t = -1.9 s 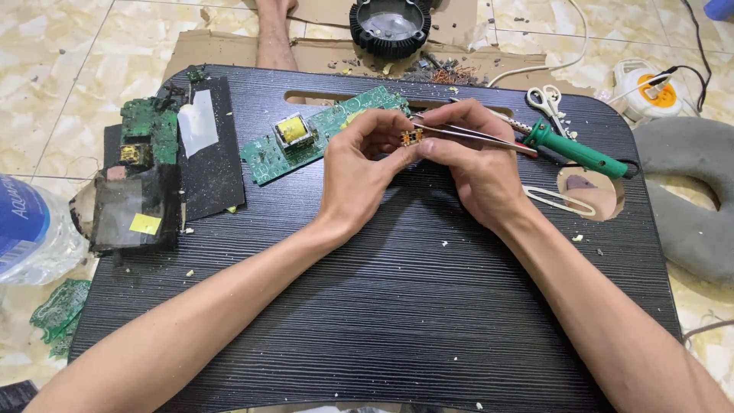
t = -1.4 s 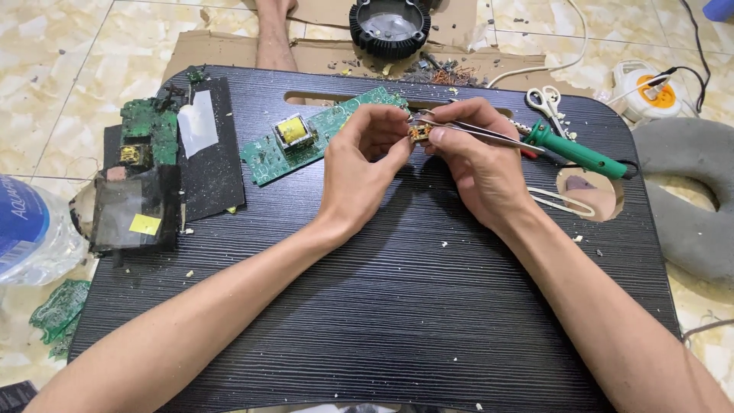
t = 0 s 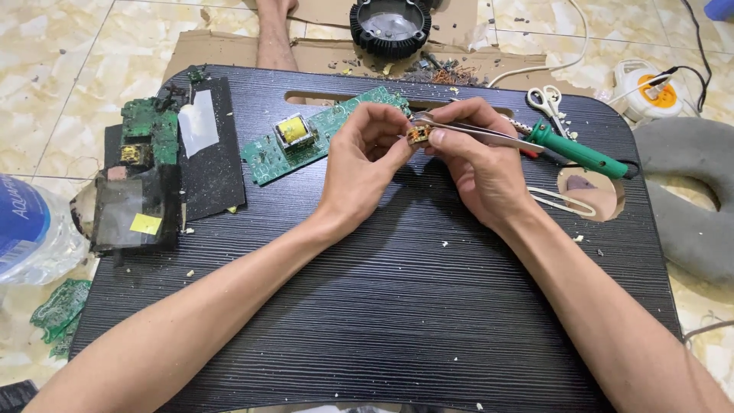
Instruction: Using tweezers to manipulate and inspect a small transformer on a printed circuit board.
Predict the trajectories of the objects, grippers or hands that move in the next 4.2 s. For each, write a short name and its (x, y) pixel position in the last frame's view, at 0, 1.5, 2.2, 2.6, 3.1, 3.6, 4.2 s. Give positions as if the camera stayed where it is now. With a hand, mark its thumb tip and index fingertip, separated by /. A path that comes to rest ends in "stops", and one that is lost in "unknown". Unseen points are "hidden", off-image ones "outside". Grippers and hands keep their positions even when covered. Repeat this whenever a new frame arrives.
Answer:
right hand: (431, 135)/(438, 114) (429, 135)/(440, 115) (427, 133)/(438, 111) (423, 140)/(434, 117) (425, 135)/(437, 111) (455, 120)/(448, 99) (448, 125)/(447, 111)

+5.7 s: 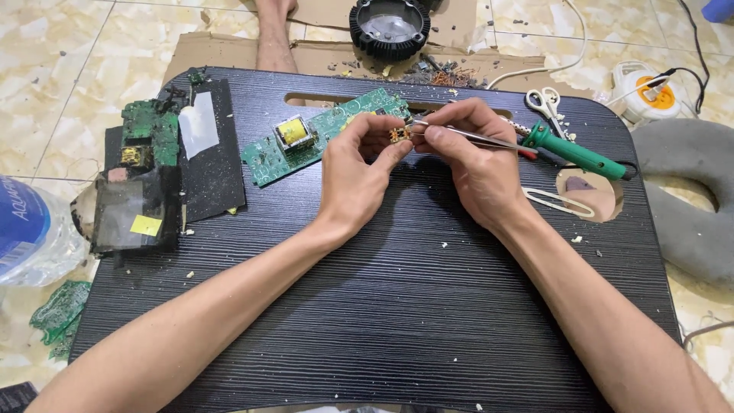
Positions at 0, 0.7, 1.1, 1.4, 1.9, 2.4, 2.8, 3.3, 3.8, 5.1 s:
metal tweezers: (475, 137) (477, 139) (474, 137) (477, 136) (462, 143) (463, 159) (464, 152) (473, 139) (487, 150) (461, 133)
left hand: (412, 145)/(405, 126) (414, 141)/(406, 126) (413, 142)/(403, 124) (419, 147)/(403, 128) (421, 153)/(400, 137) (412, 153)/(401, 140) (412, 153)/(402, 141) (415, 142)/(400, 130) (413, 133)/(397, 125) (399, 128)/(401, 131)
right hand: (430, 130)/(434, 118) (427, 130)/(433, 120) (428, 125)/(431, 116) (433, 126)/(436, 115) (423, 137)/(429, 126) (419, 141)/(421, 136) (424, 143)/(427, 136) (430, 119)/(431, 111) (472, 104)/(431, 124) (428, 120)/(411, 127)

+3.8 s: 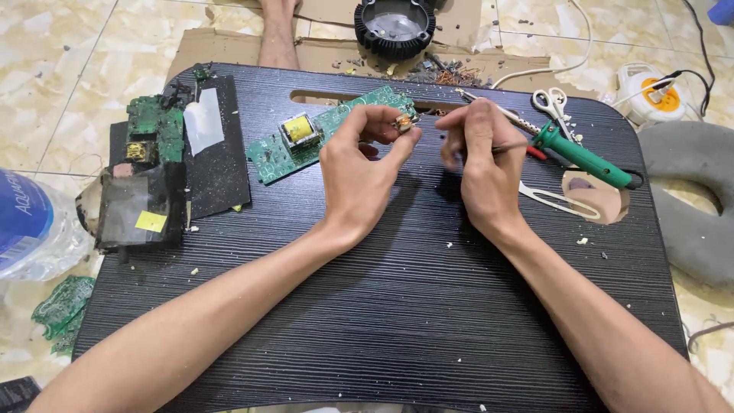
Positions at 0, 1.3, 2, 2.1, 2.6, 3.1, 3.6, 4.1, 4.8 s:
metal tweezers: (493, 150) (466, 133) (464, 149) (478, 142) (480, 127) (471, 141) stops
left hand: (419, 133)/(402, 124) (405, 127)/(406, 131) (415, 127)/(410, 110) (414, 127)/(411, 116) (416, 137)/(411, 129) (409, 140)/(403, 129) (414, 141)/(404, 133) (414, 139)/(408, 129) (412, 143)/(407, 135)
right hand: (479, 104)/(436, 124) (434, 120)/(416, 126) (461, 98)/(422, 127) (496, 90)/(429, 122) (428, 126)/(441, 115) (422, 137)/(441, 122) (416, 136)/(439, 136) stops

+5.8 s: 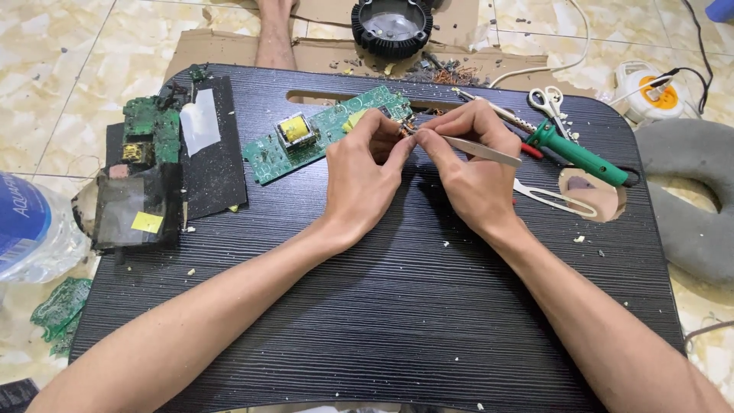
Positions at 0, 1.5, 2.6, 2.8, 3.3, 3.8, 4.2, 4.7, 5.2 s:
small copper-wound transformer: (407, 127) (399, 134) (396, 138) (397, 138) (398, 138) (400, 141) (398, 140) (399, 136) (394, 127)
metal tweezers: (463, 146) (479, 137) (474, 143) (474, 143) (467, 149) (462, 160) (466, 160) (464, 150) (491, 149)
left hand: (411, 139)/(404, 134) (415, 136)/(399, 126) (417, 142)/(395, 129) (417, 141)/(395, 130) (417, 144)/(398, 134) (413, 151)/(400, 137) (416, 147)/(397, 138) (419, 143)/(399, 130) (410, 139)/(405, 112)
right hand: (418, 129)/(439, 133) (430, 125)/(457, 124) (421, 134)/(453, 133) (420, 135)/(450, 132) (418, 136)/(445, 135) (416, 142)/(433, 143) (420, 137)/(435, 141) (422, 135)/(443, 134) (449, 122)/(443, 125)

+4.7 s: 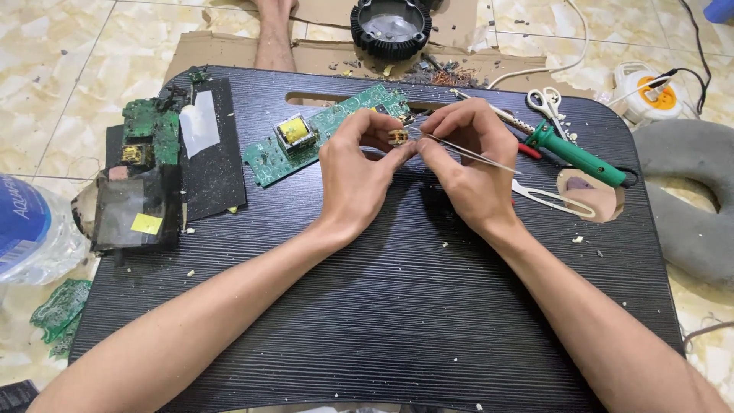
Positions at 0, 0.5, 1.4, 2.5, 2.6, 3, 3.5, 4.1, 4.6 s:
metal tweezers: (463, 150) (490, 149) (470, 151) (474, 128) stops
left hand: (419, 144)/(399, 130) (409, 139)/(404, 112) (424, 141)/(426, 117) (411, 140)/(397, 115) (409, 137)/(397, 113) (407, 137)/(393, 113) (410, 139)/(396, 116) stops
right hand: (421, 136)/(442, 134) (448, 122)/(442, 125) (438, 130)/(423, 121) (442, 123)/(449, 118) (440, 122)/(449, 117) (425, 132)/(438, 121) (425, 124)/(441, 121) stops

